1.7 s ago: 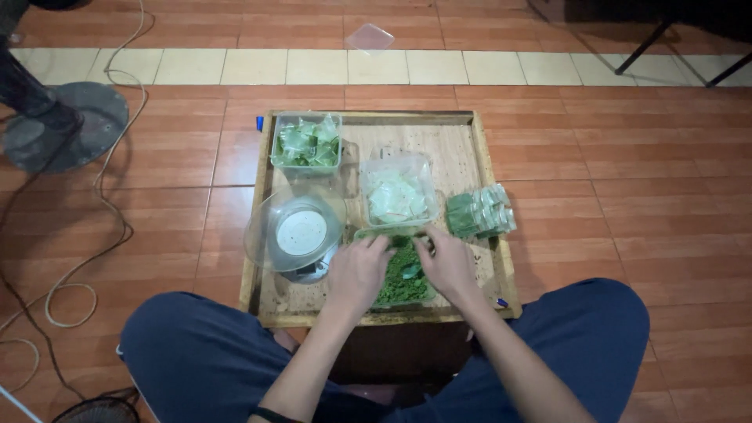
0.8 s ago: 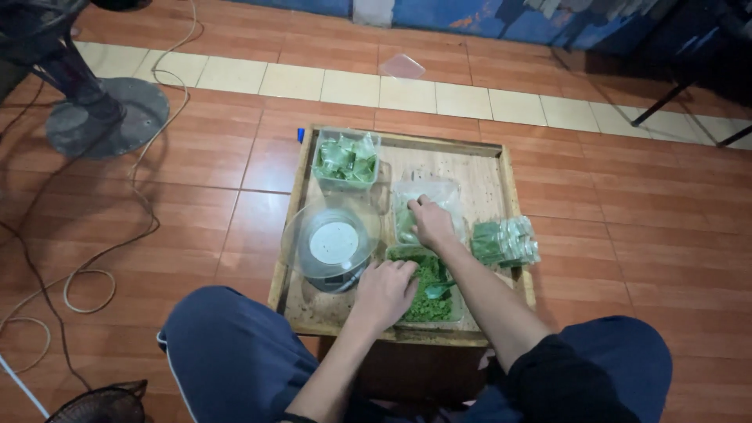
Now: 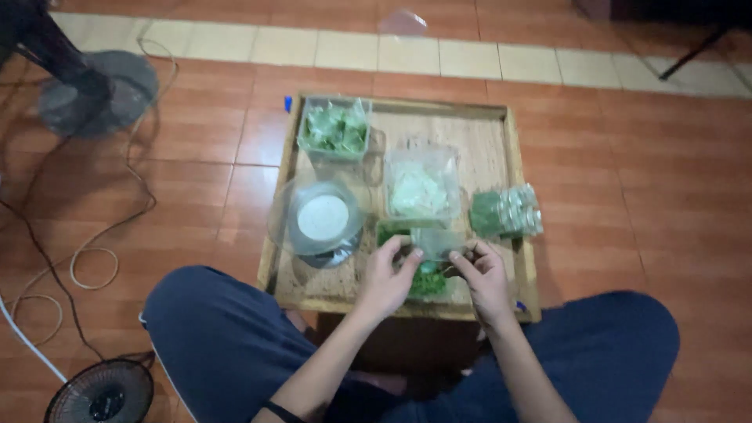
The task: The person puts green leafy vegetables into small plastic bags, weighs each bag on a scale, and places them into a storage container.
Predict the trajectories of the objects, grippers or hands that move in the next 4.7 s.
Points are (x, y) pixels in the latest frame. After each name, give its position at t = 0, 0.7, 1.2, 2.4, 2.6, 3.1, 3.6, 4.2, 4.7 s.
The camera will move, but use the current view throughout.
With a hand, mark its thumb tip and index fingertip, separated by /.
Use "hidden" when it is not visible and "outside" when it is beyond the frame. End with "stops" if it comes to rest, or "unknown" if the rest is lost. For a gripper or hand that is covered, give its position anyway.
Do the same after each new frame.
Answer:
small clear plastic bag: (436, 244) (439, 252) (433, 259) (425, 257) (428, 256) (432, 258) (430, 267) (431, 269) (404, 253)
left hand: (420, 254)/(419, 247) (432, 281)/(432, 263) (434, 277)/(429, 262) (434, 276)/(428, 288) (429, 276)/(423, 280) (419, 247)/(400, 238) (437, 283)/(432, 241) (435, 286)/(434, 255) (422, 260)/(408, 237)
right hand: (452, 256)/(457, 255) (438, 274)/(439, 259) (436, 271)/(440, 260) (436, 269)/(439, 260) (444, 273)/(440, 257) (448, 273)/(445, 254) (444, 272)/(449, 240) (436, 268)/(441, 249) (444, 266)/(445, 257)

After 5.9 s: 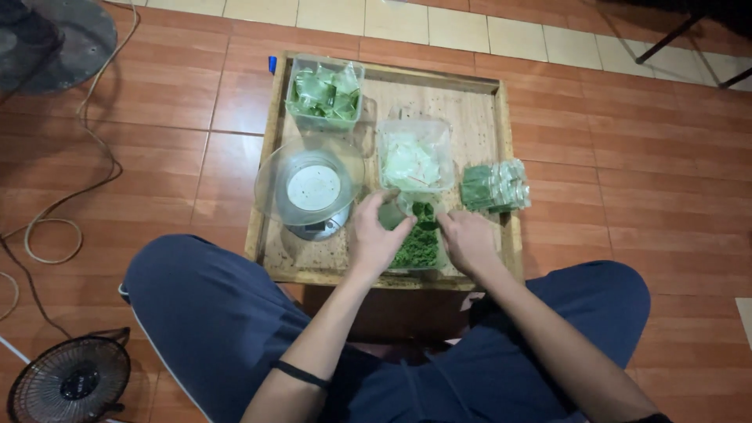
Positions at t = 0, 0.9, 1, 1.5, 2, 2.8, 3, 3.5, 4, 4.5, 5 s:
small clear plastic bag: (394, 213) (394, 212) (393, 212) (395, 215) (399, 223) (402, 228) (399, 225) (397, 225) (398, 227) (403, 229) (411, 233)
green plastic spoon: (432, 224) (433, 221) (432, 217) (424, 232) (444, 218) (429, 207) (444, 210) (435, 240) (436, 239) (452, 221) (432, 223)
left hand: (414, 220)/(398, 193) (413, 220)/(396, 194) (413, 219)/(394, 195) (414, 222)/(401, 198) (412, 238)/(397, 209) (410, 242)/(400, 215) (409, 239)/(397, 214) (410, 236)/(396, 214) (417, 239)/(395, 214) (414, 243)/(401, 215) (420, 248)/(411, 221)
right hand: (447, 227)/(445, 225) (442, 223)/(446, 227) (439, 227)/(443, 230) (426, 233)/(429, 238) (450, 219)/(452, 217) (437, 206)/(435, 197) (453, 203)/(451, 197) (437, 245)/(440, 246) (436, 245)/(436, 242) (460, 221)/(458, 221) (434, 226)/(432, 217)

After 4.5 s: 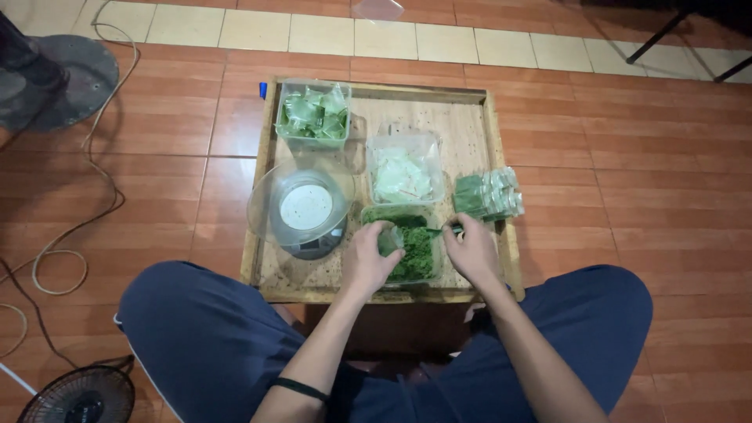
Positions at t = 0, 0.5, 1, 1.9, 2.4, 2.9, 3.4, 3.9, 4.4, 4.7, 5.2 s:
small clear plastic bag: (390, 241) (399, 244) (393, 242) (379, 231) (388, 233) (397, 243) (397, 239) (386, 233) (409, 232) stops
green plastic spoon: (439, 230) (418, 234) (433, 220) (408, 257) (447, 225) (422, 229) (436, 219) (425, 252) stops
left hand: (401, 253)/(388, 227) (408, 258)/(398, 232) (404, 253)/(387, 230) (401, 231)/(379, 220) (405, 240)/(388, 217) (407, 255)/(399, 227) (408, 248)/(398, 228) (412, 239)/(394, 231) (417, 245)/(404, 237) (409, 242)/(405, 237) (416, 246)/(408, 245)
right hand: (448, 230)/(447, 230) (420, 236)/(418, 227) (436, 219)/(437, 215) (411, 263)/(410, 258) (456, 228)/(452, 221) (427, 229)/(423, 224) (448, 214)/(444, 210) (438, 241)/(439, 230) (416, 250)/(417, 230) (413, 251)/(415, 229) (415, 243)/(426, 213)

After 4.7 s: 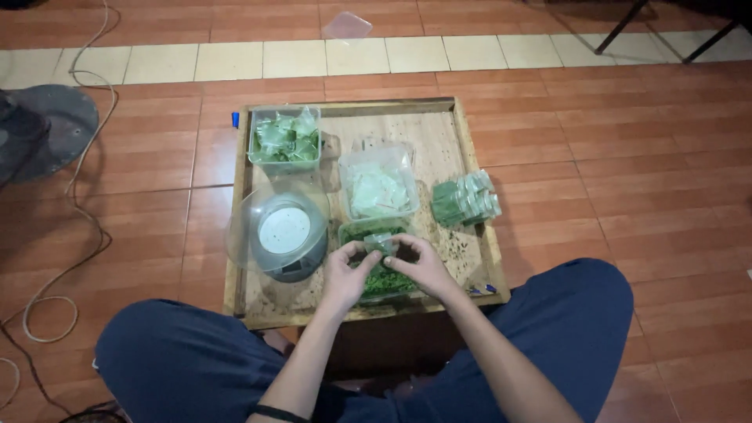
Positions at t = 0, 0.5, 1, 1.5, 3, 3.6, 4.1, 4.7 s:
small clear plastic bag: (380, 244) (382, 240) (387, 245) (389, 246) (388, 246) (386, 250) (388, 259) (384, 249)
left hand: (381, 255)/(378, 251) (387, 259)/(380, 258) (397, 269)/(385, 262) (389, 269)/(383, 270) (395, 259)/(377, 252) (384, 263)/(382, 260) (380, 266)/(379, 269) (371, 255)/(369, 252)
right hand: (387, 263)/(387, 242) (387, 256)/(396, 225) (395, 246)/(398, 238) (383, 251)/(384, 246) (386, 257)/(388, 249) (393, 253)/(393, 248) (391, 252)/(393, 238) (394, 251)/(392, 245)

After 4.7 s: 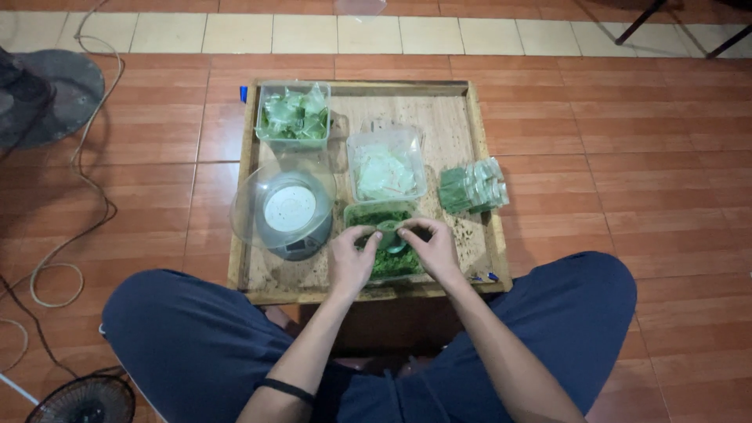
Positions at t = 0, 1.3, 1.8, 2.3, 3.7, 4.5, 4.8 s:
left hand: (377, 237)/(375, 234) (376, 235)/(376, 232) (395, 244)/(388, 240) (385, 238)/(382, 233) (394, 252)/(389, 250) (381, 235)/(381, 230) (385, 237)/(384, 230)
right hand: (401, 235)/(399, 229) (399, 233)/(397, 223) (396, 233)/(395, 225) (400, 229)/(399, 223) (402, 228)/(407, 211) (400, 230)/(399, 223) (392, 237)/(395, 223)

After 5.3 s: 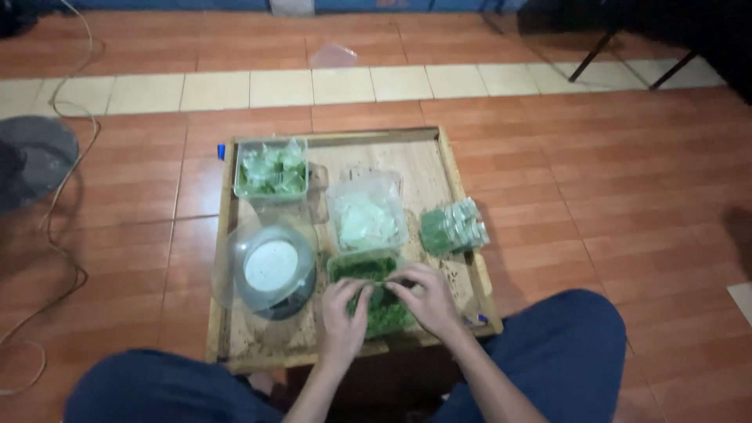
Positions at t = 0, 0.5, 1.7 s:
small clear plastic bag: (378, 293) (427, 214) hidden
left hand: (369, 293)/(370, 284) (364, 305)/(370, 294) (371, 306)/(363, 316)
right hand: (391, 288)/(391, 281) (433, 208)/(435, 206) (414, 245)/(411, 228)

